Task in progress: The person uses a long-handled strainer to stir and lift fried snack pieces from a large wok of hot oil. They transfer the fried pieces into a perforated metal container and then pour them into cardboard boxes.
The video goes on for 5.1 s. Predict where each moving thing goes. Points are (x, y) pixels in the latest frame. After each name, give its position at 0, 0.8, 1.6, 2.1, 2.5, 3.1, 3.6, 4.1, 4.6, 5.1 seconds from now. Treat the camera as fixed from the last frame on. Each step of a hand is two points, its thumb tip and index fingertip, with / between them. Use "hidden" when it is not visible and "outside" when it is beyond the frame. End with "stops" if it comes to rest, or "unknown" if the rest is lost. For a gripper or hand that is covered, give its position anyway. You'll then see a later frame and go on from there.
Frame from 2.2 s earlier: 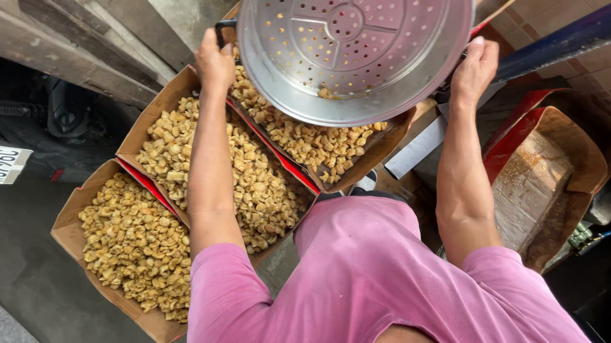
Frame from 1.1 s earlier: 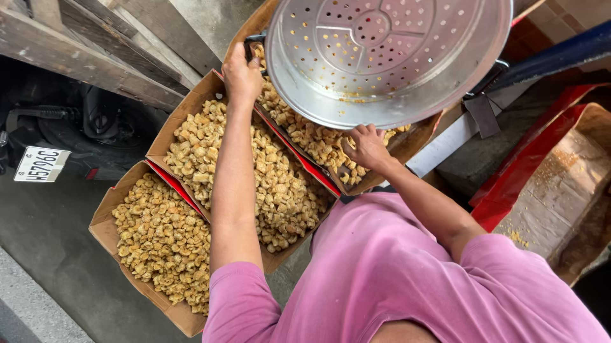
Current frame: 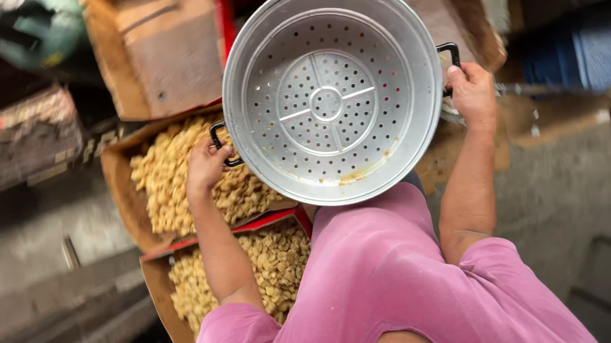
perforated metal steamer pot with black handles: (329, 101) (601, 235) outside outside outside outside outside outside outside outside
left hand: (228, 149)/(224, 145) (563, 120)/(539, 119) outside outside outside outside outside outside outside outside
right hand: (450, 70)/(448, 71) (580, 319)/(580, 318) outside outside outside outside outside outside outside outside

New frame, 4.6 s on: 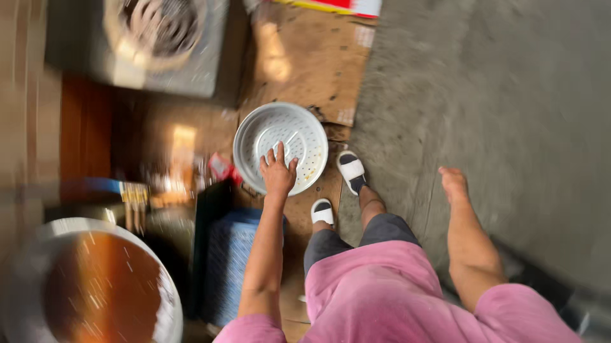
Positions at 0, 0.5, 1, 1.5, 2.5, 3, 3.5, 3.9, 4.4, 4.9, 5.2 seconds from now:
left hand: (296, 162)/(280, 145) (410, 166)/(422, 142) (473, 241)/(492, 239) (460, 282)/(465, 287) (435, 313)/(436, 320) (422, 308)/(423, 319) (419, 306)/(423, 309) (422, 311)/(425, 314) (427, 313)/(429, 314) stops
right hand: (435, 164)/(441, 167) (463, 267)/(463, 270) (379, 300)/(373, 299) (358, 269)/(348, 264) (381, 295)/(376, 292) (388, 285)/(382, 281) (399, 303)/(398, 297) (402, 303)/(401, 295) (406, 306)/(405, 297) stops

